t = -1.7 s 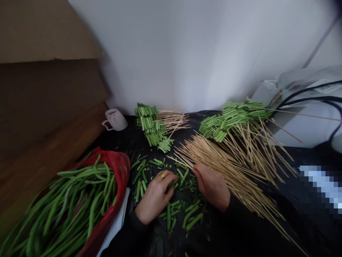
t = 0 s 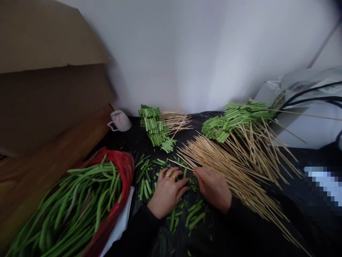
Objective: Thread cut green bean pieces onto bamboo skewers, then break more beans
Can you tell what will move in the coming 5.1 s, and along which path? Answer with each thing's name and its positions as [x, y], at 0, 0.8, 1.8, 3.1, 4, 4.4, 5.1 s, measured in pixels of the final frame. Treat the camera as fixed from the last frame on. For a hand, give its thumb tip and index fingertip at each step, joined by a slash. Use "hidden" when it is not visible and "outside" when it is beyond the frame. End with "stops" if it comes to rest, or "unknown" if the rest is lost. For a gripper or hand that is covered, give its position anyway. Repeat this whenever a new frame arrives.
bamboo skewer: [191, 170] [187, 171] [186, 173] [186, 177] [183, 179] [190, 171] [189, 173]
cut green bean piece: hidden [161, 165] [162, 163] [165, 165] [178, 175] [187, 170] [186, 172]
left hand: [187, 187]/[191, 178] [164, 167]/[164, 160] [161, 165]/[162, 162] [165, 170]/[163, 167] [179, 179]/[176, 176] [170, 172]/[169, 177] [173, 181]/[173, 184]
right hand: [197, 173]/[194, 175] [200, 178]/[190, 171] [199, 180]/[188, 172] [197, 182]/[188, 177] [192, 184]/[183, 180] [199, 177]/[191, 173] [198, 178]/[189, 174]

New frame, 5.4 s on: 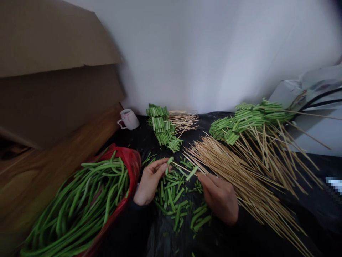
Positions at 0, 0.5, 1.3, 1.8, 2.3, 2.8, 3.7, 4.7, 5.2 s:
bamboo skewer: [194, 174] [192, 176] [192, 177] [192, 177] [189, 180] [194, 174] stops
cut green bean piece: [192, 173] [190, 174] [190, 176] [190, 176] [187, 178] [192, 173] [192, 174] stops
cut green bean piece: [169, 164] [167, 164] [170, 165] [170, 165] [184, 177] [189, 172] [189, 172] stops
left hand: [169, 165]/[169, 160] [168, 165]/[168, 162] [170, 166]/[170, 163] [170, 167]/[169, 166] [183, 177]/[183, 175] [177, 187]/[176, 184] [178, 190]/[177, 193] [167, 166]/[166, 161] [168, 167]/[169, 162]
right hand: [205, 181]/[194, 175] [202, 182]/[193, 176] [203, 183]/[193, 177] [203, 184]/[193, 177] [199, 184]/[190, 179] [203, 180]/[194, 176] [203, 181]/[194, 176] stops

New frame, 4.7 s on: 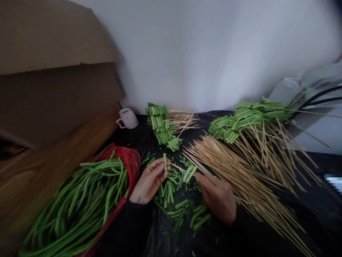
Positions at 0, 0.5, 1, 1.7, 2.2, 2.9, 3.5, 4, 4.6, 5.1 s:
cut green bean piece: [165, 162] [168, 163] [167, 163] [169, 164] [170, 164] [171, 166] [187, 168] [185, 171] [184, 171] [183, 174]
left hand: [166, 165]/[166, 160] [168, 166]/[168, 161] [165, 164]/[166, 160] [168, 166]/[168, 163] [170, 168]/[169, 165] [173, 172]/[171, 169] [173, 172]/[170, 175] [175, 183]/[173, 185] [167, 166]/[167, 159] [165, 165]/[165, 161]

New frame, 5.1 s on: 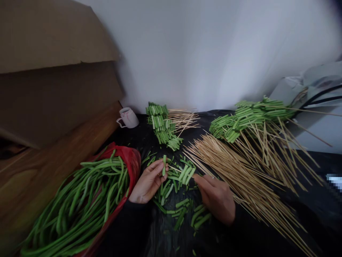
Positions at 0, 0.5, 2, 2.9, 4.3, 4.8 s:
cut green bean piece: [164, 165] [166, 168] [171, 163] [178, 171] [183, 168] [182, 170]
left hand: [166, 164]/[165, 160] [168, 166]/[168, 161] [169, 168]/[168, 165] [178, 175]/[177, 173] [173, 173]/[175, 173] [168, 165]/[169, 162]

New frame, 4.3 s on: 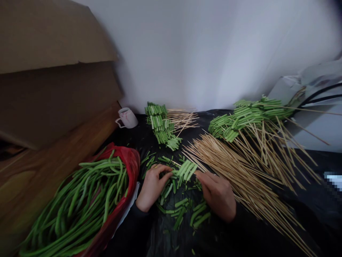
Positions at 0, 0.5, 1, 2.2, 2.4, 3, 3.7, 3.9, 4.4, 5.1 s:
cut green bean piece: hidden [167, 164] [167, 164] [170, 165] [170, 165] [176, 170] stops
left hand: [172, 173]/[174, 173] [167, 165]/[168, 161] [167, 166]/[168, 162] [170, 169]/[170, 168] [171, 169]/[170, 168] [176, 174]/[175, 173] [177, 188]/[171, 183] [171, 184]/[171, 182] [169, 168]/[168, 166] [168, 167]/[169, 162]
right hand: [201, 179]/[193, 174] [201, 181]/[192, 177] [201, 181]/[192, 177] [201, 183]/[191, 179] [201, 184]/[191, 180] [198, 183]/[189, 180] [201, 179]/[192, 177] stops

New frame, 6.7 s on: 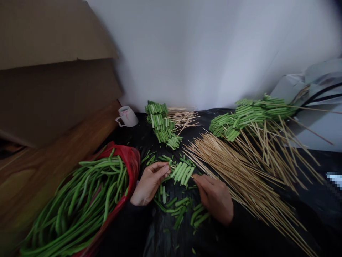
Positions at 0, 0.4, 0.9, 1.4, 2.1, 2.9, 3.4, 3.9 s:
cut green bean piece: [170, 165] [175, 170] [178, 165] [177, 166] [176, 168] [175, 170] [174, 171] [170, 166]
cut green bean piece: hidden hidden hidden [165, 172] [166, 166] [168, 164] [170, 165] [166, 161]
left hand: [170, 167]/[169, 165] [177, 174]/[175, 173] [169, 175]/[165, 176] [168, 173]/[168, 172] [168, 166]/[171, 160] [169, 167]/[168, 162] [171, 168]/[170, 164] [166, 164]/[165, 163]

